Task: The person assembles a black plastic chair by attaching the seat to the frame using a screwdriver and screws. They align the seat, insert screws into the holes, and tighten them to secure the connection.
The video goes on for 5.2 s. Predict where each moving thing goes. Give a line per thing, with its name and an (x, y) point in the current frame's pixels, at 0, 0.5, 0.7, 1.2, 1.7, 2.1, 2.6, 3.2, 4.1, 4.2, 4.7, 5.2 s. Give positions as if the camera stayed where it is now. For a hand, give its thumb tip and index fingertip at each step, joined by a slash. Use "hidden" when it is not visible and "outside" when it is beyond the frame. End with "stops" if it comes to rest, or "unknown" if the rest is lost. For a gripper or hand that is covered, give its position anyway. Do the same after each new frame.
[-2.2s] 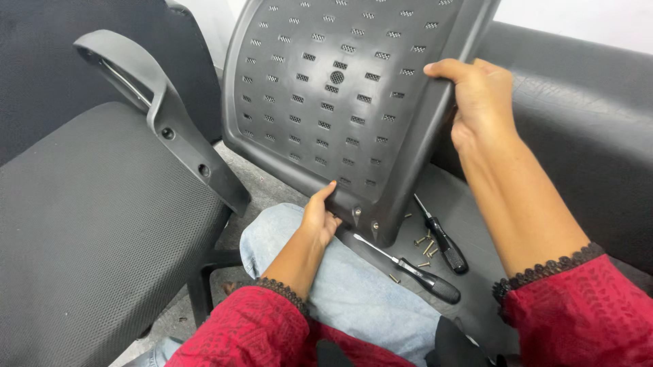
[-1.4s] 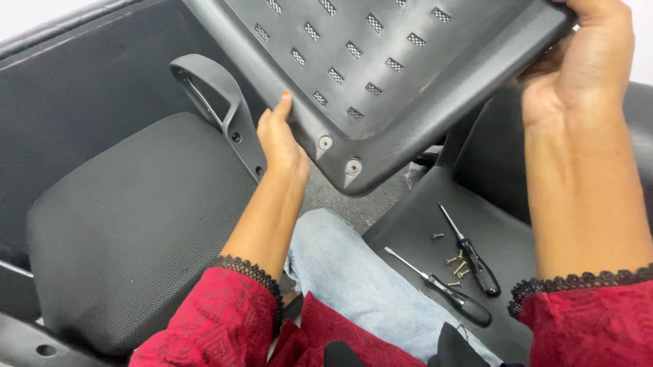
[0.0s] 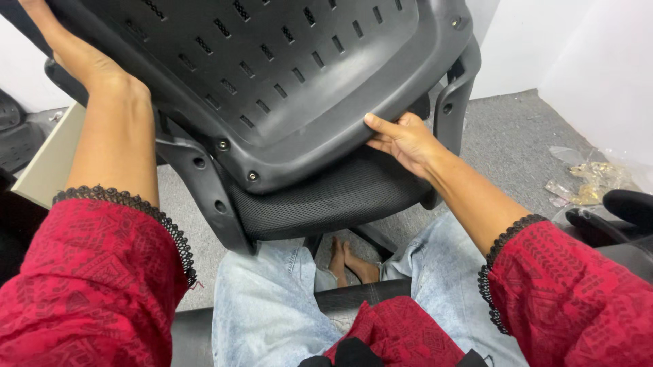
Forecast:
black perforated plastic chair backrest: (267, 56) (279, 57) (287, 54) (303, 65) (300, 79) (301, 79) (312, 87) (306, 94) (307, 100) (306, 99) (301, 94) (297, 100)
black office chair seat with armrests: (326, 196) (326, 196) (326, 196) (326, 196) (326, 196) (326, 196) (326, 196) (331, 234) (330, 238) (328, 240) (393, 210) (393, 210)
left hand: (28, 2)/outside outside outside outside outside (99, 18)/(107, 24) (179, 56)/(155, 53) (203, 87)/(148, 79) (211, 102)/(169, 89) (226, 100)/(184, 80) (373, 156)/(352, 130) (456, 197)/(433, 156)
right hand: (369, 116)/(364, 113) (343, 126)/(339, 132) (352, 116)/(350, 123) (381, 146)/(379, 161) (390, 174)/(394, 199) (392, 178)/(398, 203) (360, 208)/(361, 159) (349, 218)/(347, 178) (349, 221)/(347, 180) (352, 221)/(346, 180) (377, 214)/(377, 179) (463, 249)/(469, 224)

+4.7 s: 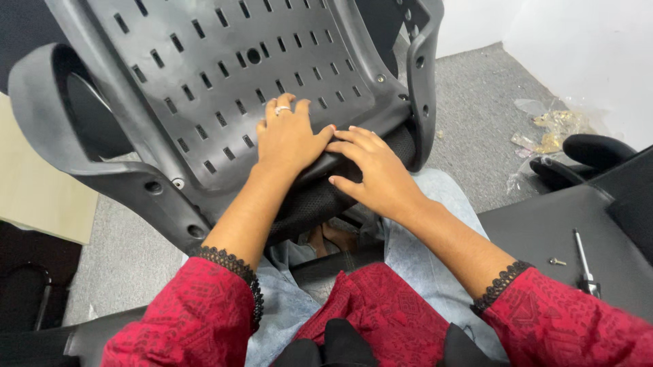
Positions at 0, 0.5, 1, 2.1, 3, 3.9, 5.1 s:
black perforated plastic chair backrest: (250, 73) (250, 80) (284, 94) stops
brass screw: hidden (597, 318) hidden (588, 288) (624, 268) (564, 243) (268, 192)
left hand: (327, 128)/(304, 103) (409, 158)/(384, 120) (534, 249)/(535, 219) (546, 305)/(551, 288) (554, 297)/(555, 278) (534, 261)/(520, 248) (250, 99)/(243, 90)
right hand: (334, 183)/(331, 148) (420, 208)/(423, 183) (535, 258)/(543, 242) (572, 302)/(574, 288) (616, 267)/(608, 264) (546, 241)/(534, 232) (289, 164)/(289, 150)

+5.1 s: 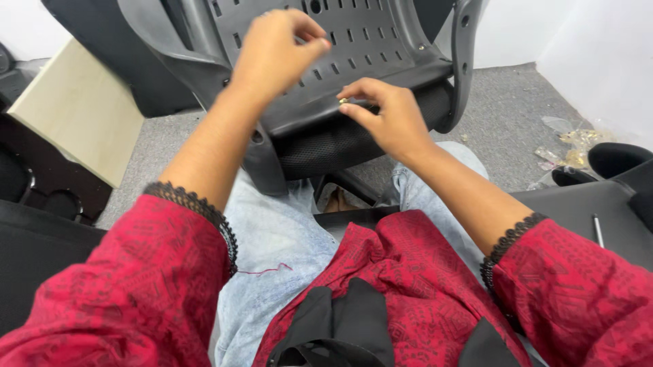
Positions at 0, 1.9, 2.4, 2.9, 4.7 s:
black perforated plastic chair backrest: (342, 46) (320, 63) hidden hidden (320, 50)
black office chair seat with armrests: (337, 145) hidden hidden hidden (301, 139)
brass screw: (343, 101) (329, 135) (326, 106) (267, 90) hidden
right hand: (345, 109)/(346, 98) (331, 139)/(334, 136) (329, 113)/(328, 105) (270, 91)/(267, 85) (269, 93)/(264, 82)

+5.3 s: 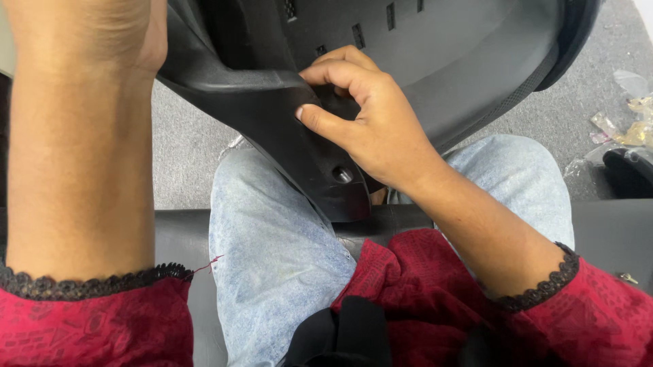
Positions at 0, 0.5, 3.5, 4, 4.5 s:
black perforated plastic chair backrest: (408, 46) (413, 31) hidden hidden (430, 68)
left hand: (234, 39)/(218, 0) (235, 37)/outside unknown
right hand: (303, 114)/(303, 85) (303, 120)/(300, 91) (322, 127)/(316, 85) (315, 119)/(311, 82) (319, 123)/(314, 87)

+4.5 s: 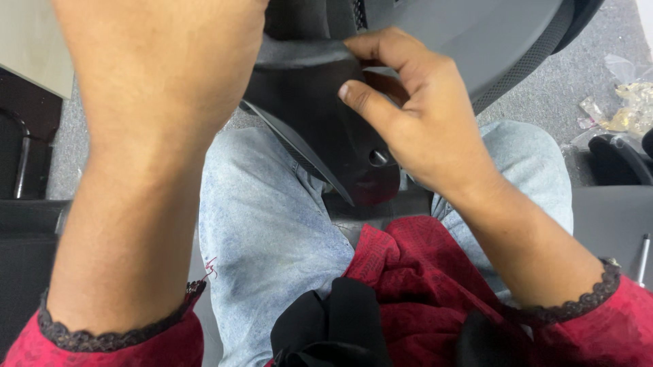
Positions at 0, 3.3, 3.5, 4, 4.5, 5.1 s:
black perforated plastic chair backrest: (469, 31) (481, 23) (479, 28) (491, 18) outside outside
left hand: outside/(222, 16) (272, 55)/(229, 14) (285, 64)/(240, 18) (317, 75)/outside (330, 82)/outside (338, 69)/outside
right hand: (346, 90)/(340, 52) (340, 94)/(371, 17) (337, 98)/(362, 36) (325, 77)/(349, 48) (337, 81)/(359, 68) (444, 167)/(456, 147)

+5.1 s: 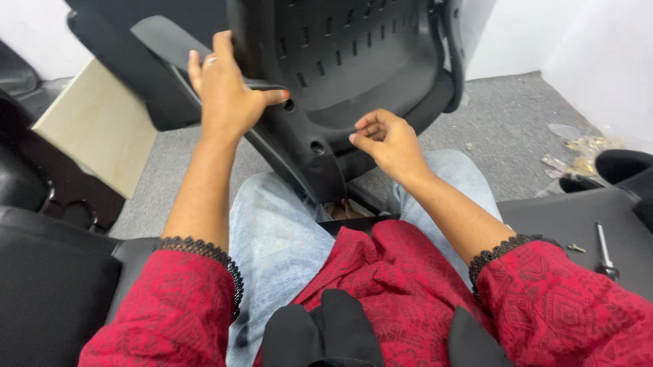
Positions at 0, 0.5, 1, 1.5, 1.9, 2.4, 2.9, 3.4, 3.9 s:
black perforated plastic chair backrest: (342, 56) (338, 56) (330, 44) (329, 40) (329, 39) (320, 50) (337, 54) (332, 65) (335, 60)
black-handled Phillips screwdriver: (606, 263) (606, 263) (606, 263) (585, 275) (578, 234) (430, 165) (333, 143) (326, 140) (321, 140)
brass screw: (289, 104) (289, 104) (289, 104) (289, 104) (289, 104) (289, 104) (289, 104) (289, 104) (275, 98)
left hand: (288, 98)/(232, 37) (290, 100)/(241, 39) (267, 105)/(244, 103) (270, 104)/(231, 96) (274, 101)/(234, 86) (275, 92)/(221, 27) (268, 87)/(225, 31) (264, 87)/(227, 30) (269, 88)/(230, 33)
right hand: (354, 138)/(360, 129) (455, 162)/(462, 157) (580, 245)/(621, 234) (580, 273)/(598, 269) (577, 236)/(591, 221) (447, 162)/(434, 150) (340, 161)/(332, 131) (327, 154)/(323, 125) (318, 152)/(315, 136)

